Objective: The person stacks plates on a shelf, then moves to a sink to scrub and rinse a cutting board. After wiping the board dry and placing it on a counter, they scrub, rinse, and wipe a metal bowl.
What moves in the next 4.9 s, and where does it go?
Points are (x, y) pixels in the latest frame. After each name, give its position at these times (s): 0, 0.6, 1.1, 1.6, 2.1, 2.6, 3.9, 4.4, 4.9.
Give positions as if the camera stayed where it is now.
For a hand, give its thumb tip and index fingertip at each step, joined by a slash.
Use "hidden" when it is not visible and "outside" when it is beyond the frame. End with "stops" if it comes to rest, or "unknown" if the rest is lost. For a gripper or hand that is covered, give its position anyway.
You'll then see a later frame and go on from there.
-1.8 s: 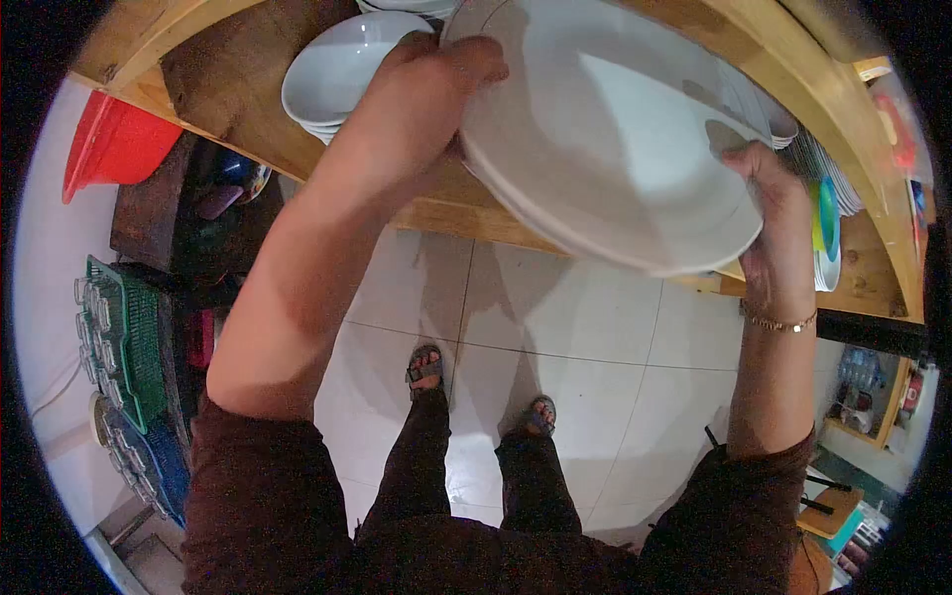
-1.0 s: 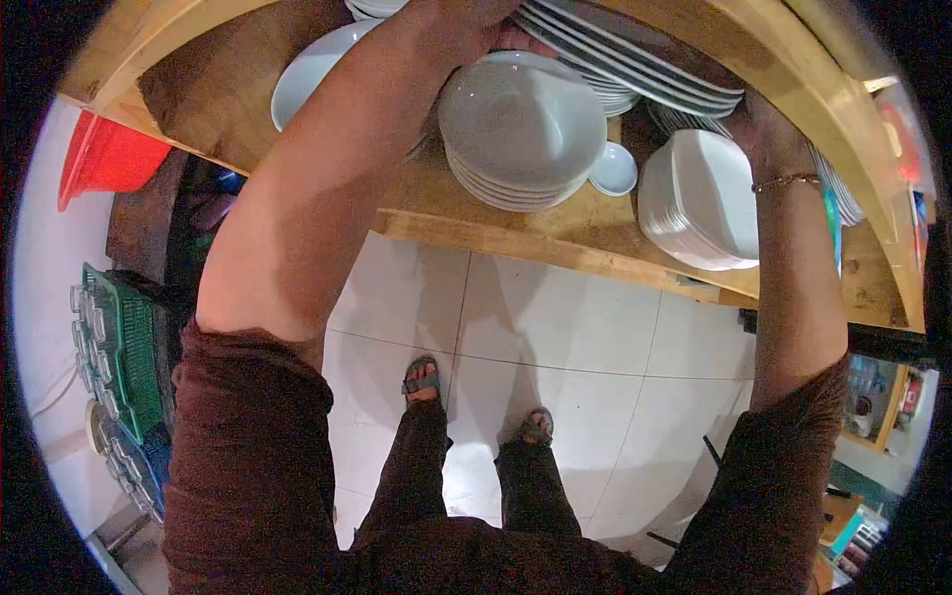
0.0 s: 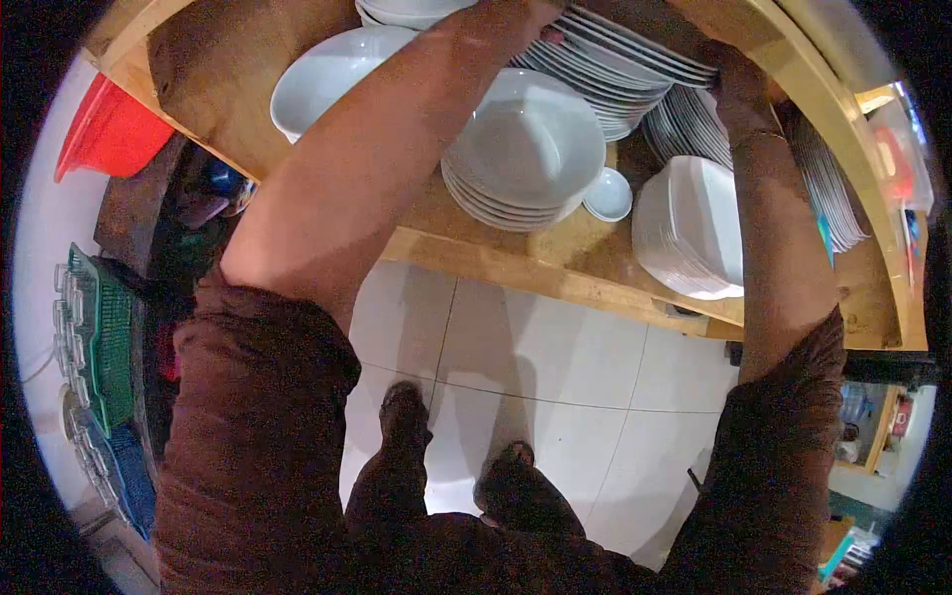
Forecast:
left hand: outside outside (534, 114)/(504, 48) (397, 559)/(384, 545) (351, 593)/outside outside outside outside outside
right hand: (712, 52)/(711, 36) (688, 40)/(693, 24) (677, 261)/(695, 236) (593, 561)/(588, 548) (692, 489)/(693, 482) (625, 502)/(624, 497) (293, 575)/(297, 566) unknown

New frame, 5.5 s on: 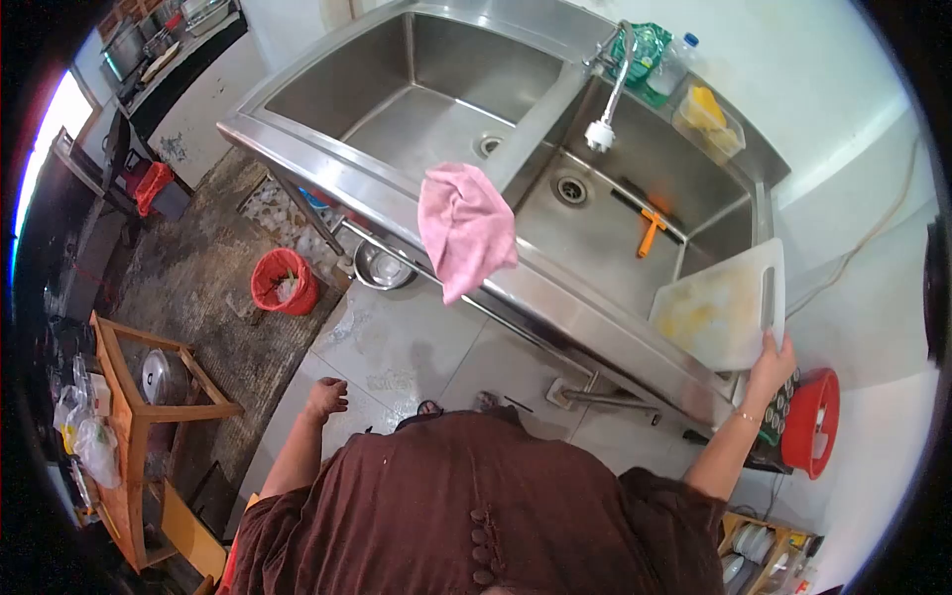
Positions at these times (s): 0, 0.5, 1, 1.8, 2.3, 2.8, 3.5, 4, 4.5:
stained white cutting board: (721, 309) (759, 200) outside (414, 74) (413, 90) (428, 21) (605, 174) (614, 203) (607, 199)
left hand: (344, 378)/(344, 379) (345, 237)/(348, 224) outside (386, 57)/(389, 61) (375, 57)/(379, 58) outside (576, 147)/(580, 140) (607, 211)/(601, 195) (599, 196)/(591, 190)
right hand: (771, 328)/(776, 325) (877, 249)/(879, 238) unknown

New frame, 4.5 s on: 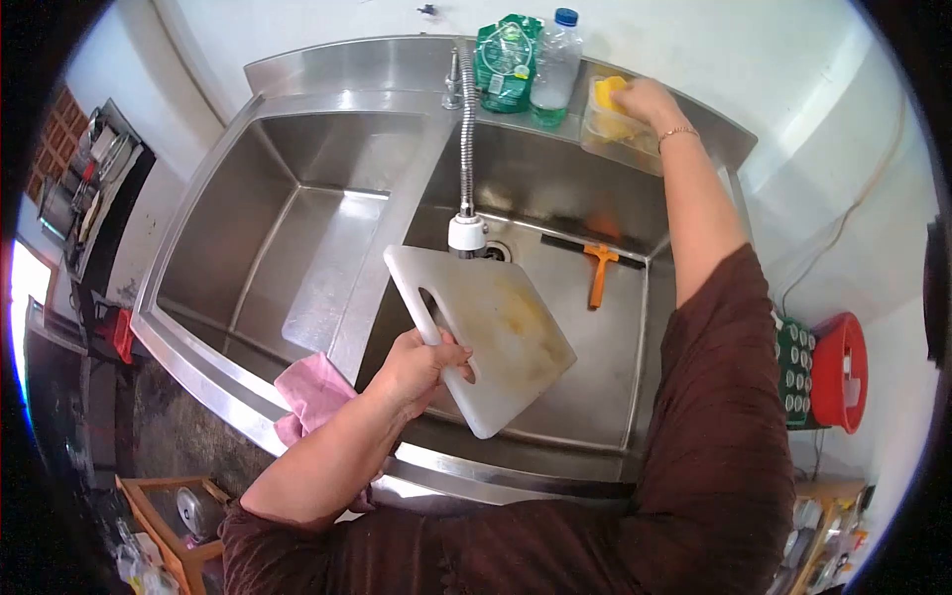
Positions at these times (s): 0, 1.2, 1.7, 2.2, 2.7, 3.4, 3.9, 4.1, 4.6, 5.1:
stained white cutting board: (488, 330) (501, 336) (500, 343) (493, 342) (491, 346) (471, 356) (466, 357) (491, 358) (482, 349) (480, 351)
yellow sponge: (608, 97) (493, 337) (487, 311) (505, 284) (550, 279) (450, 258) (449, 263) (454, 293) (512, 292) (568, 303)
left hand: (467, 346)/(454, 343) (431, 308)/(442, 321) (429, 312)/(437, 329) (428, 312)/(436, 328) (431, 309)/(434, 322) (426, 309)/(429, 325) (435, 317)/(441, 336) (438, 318)/(440, 333) (431, 309)/(434, 323) (430, 306)/(429, 320)
right hand: (612, 84)/(630, 87) (489, 350)/(503, 321) (490, 312)/(498, 301) (502, 286)/(512, 280) (539, 277)/(553, 275) (443, 262)/(457, 252) (444, 266)/(460, 258) (453, 296)/(468, 283) (510, 290)/(526, 289) (552, 297)/(564, 299)

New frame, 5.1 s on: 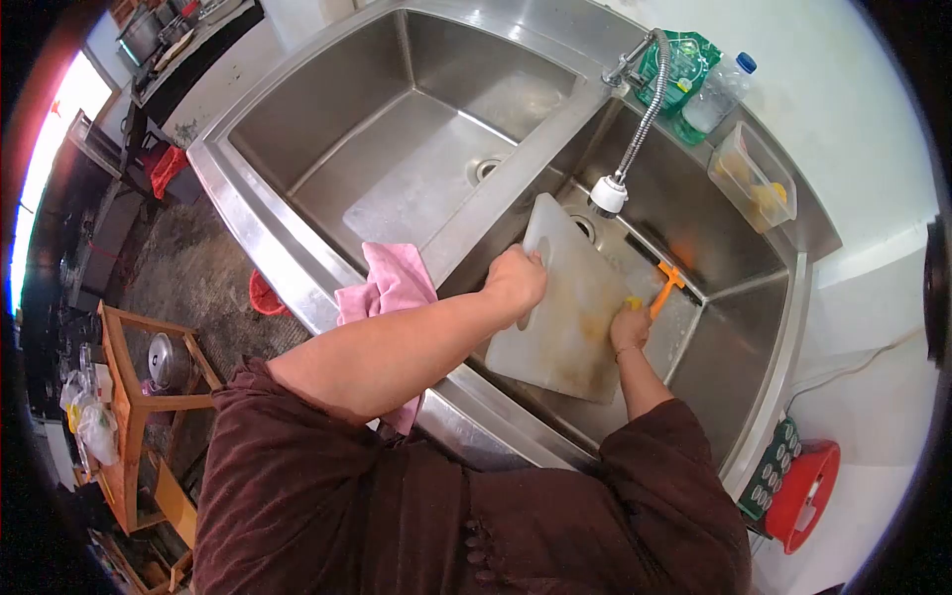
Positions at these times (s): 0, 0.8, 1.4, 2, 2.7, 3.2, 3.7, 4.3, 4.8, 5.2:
yellow sponge: (632, 305) (575, 313) (567, 340) (549, 355) (562, 341) (542, 324) (591, 274) (594, 271) (635, 312) (620, 271)
right hand: (623, 293)/(631, 300) (578, 297)/(590, 296) (577, 325)/(585, 326) (565, 339)/(577, 334) (570, 340)/(582, 337) (555, 319)/(569, 311) (595, 276)/(606, 276) (594, 274)/(604, 274) (626, 300)/(635, 306) (612, 271)/(622, 272)

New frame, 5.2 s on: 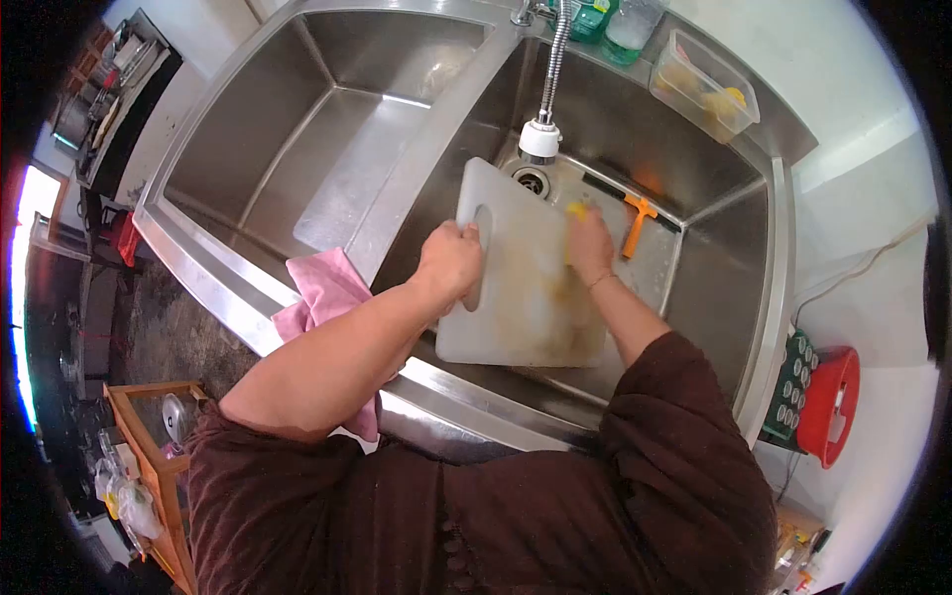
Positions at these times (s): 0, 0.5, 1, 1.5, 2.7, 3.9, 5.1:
stained white cutting board: (524, 277) (519, 280) (525, 274) (526, 275) (523, 283) (539, 286) (581, 302)
yellow sponge: (577, 216) (521, 179) (532, 331) (512, 336) (519, 232) (621, 323) (618, 356)
left hand: (472, 220)/(467, 239) (472, 213)/(471, 237) (471, 218)/(469, 243) (469, 219)/(464, 242) (473, 222)/(468, 244) (497, 242)/(489, 249) (576, 334)/(594, 324)
right hand: (568, 218)/(580, 215) (510, 181)/(527, 180) (541, 339)/(552, 323) (524, 318)/(536, 306) (529, 225)/(541, 219) (612, 307)/(618, 306) (609, 390)/(640, 330)

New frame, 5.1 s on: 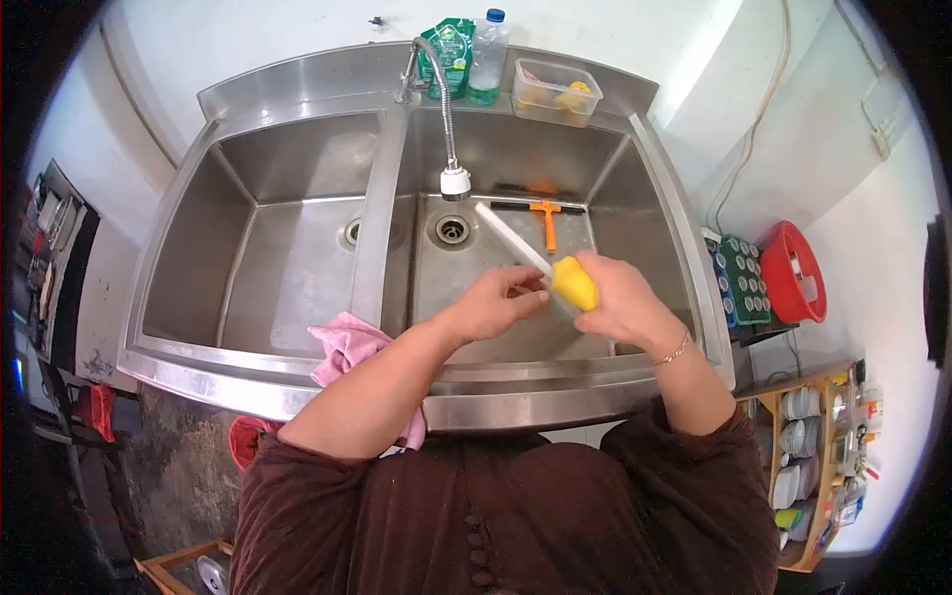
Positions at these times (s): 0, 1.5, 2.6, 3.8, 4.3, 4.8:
stained white cutting board: (533, 262) (514, 288) (481, 263) stops
yellow sponge: (574, 283) (562, 262) (490, 231) (518, 233) (529, 247) (543, 272)
left hand: (540, 281)/(548, 275) (481, 290)/(476, 289) (460, 275)/(442, 271) stops
right hand: (582, 307)/(579, 259) (560, 268)/(567, 251) (501, 233)/(501, 228) (508, 226)/(512, 233) (523, 244)/(524, 251) (535, 272)/(539, 278)

